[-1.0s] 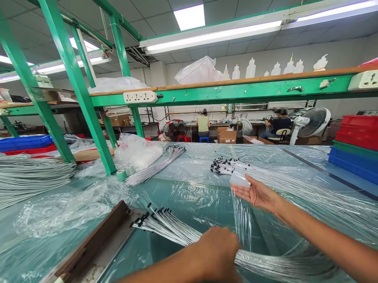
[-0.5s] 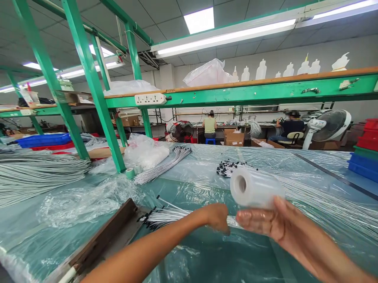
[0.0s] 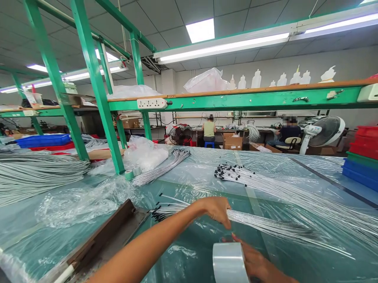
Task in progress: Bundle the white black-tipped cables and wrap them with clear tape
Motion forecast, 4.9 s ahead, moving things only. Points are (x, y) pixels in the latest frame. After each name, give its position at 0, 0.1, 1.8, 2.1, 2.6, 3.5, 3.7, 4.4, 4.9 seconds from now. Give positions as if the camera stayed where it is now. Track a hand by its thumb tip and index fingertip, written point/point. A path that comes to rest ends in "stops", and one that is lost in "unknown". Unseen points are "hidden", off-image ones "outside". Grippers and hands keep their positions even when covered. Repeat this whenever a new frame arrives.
bundle of white black-tipped cables: (235, 215) (236, 216) (207, 243) (249, 268) (248, 239) (246, 197) (249, 198) (276, 277) (212, 253)
roll of clear tape: (229, 263) (226, 265) (240, 197) (252, 179) (251, 204) (248, 266) (248, 263) (252, 209) (254, 182)
left hand: (226, 229)/(224, 221) (228, 231)/(225, 222) outside outside/(236, 272) unknown
right hand: (240, 277)/(222, 271) (239, 282)/(222, 273) (246, 193)/(245, 198) (259, 176)/(253, 176) unknown

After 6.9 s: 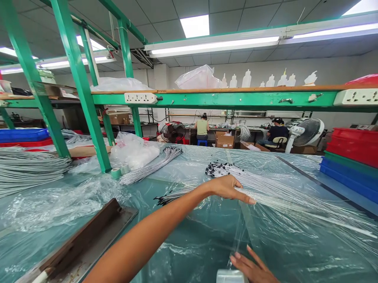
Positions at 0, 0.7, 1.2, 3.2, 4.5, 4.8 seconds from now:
bundle of white black-tipped cables: (251, 197) (258, 198) (249, 201) (271, 165) (228, 145) (233, 171)
roll of clear tape: (232, 277) (241, 248) stops
left hand: (254, 206)/(232, 194) (262, 203)/(244, 204) (259, 225)/(236, 210) (280, 184)/(259, 184) (236, 160)/(218, 159) (231, 179)/(219, 186)
right hand: outside/(227, 265) (251, 214)/(244, 210) (240, 215)/(238, 221) (228, 198)/(227, 194) (235, 181)/(221, 180) (222, 178)/(225, 191)

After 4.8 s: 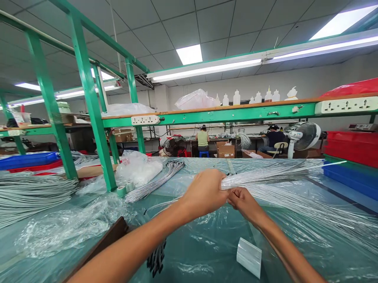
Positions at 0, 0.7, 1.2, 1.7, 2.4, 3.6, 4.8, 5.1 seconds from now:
bundle of white black-tipped cables: (230, 182) (239, 175) (227, 181) (226, 175) (219, 190) (194, 212) (214, 191) (186, 189)
left hand: (230, 189)/(220, 195) (240, 187)/(227, 184) (227, 194)/(219, 190) (214, 165)/(219, 156) (175, 174)/(173, 163) (202, 183)/(200, 186) (216, 251)/(225, 215) (174, 207)/(178, 199)
right hand: (223, 189)/(228, 201) (198, 250)/(199, 255) (242, 184)/(234, 166) (231, 181)/(237, 185) (229, 202)/(233, 204) (184, 218)/(191, 233) (211, 162)/(217, 161) (197, 171)/(197, 167)

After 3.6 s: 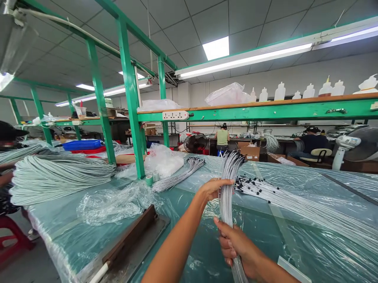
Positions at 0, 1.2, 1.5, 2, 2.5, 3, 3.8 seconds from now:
bundle of white black-tipped cables: (226, 212) (252, 194) (214, 186) (182, 172) (178, 180) (178, 174) (179, 178)
left hand: (235, 183)/(232, 186) (267, 267)/(268, 224) (204, 203)/(207, 196) (178, 173)/(178, 168) (174, 182)/(172, 179) (174, 176)/(173, 173) (188, 177)/(186, 175)
right hand: (215, 216)/(223, 234) (247, 161)/(257, 161) (226, 169)/(227, 165) (194, 159)/(192, 162) (194, 182)/(193, 184) stops

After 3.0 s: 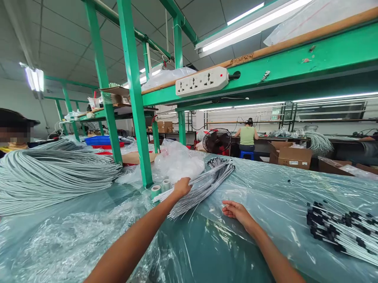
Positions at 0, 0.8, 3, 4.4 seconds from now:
left hand: (192, 187)/(190, 182) (213, 190)/(210, 185) unknown

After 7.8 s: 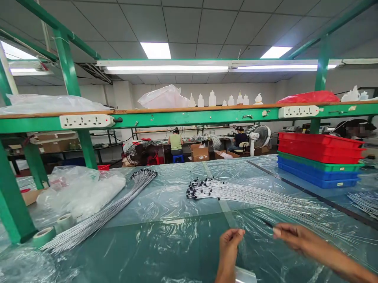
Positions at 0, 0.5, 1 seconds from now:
small black snips: (269, 224) (258, 251) (252, 250)
right hand: (273, 230)/(278, 241) (260, 254)/(270, 267) (252, 253)/(262, 267)

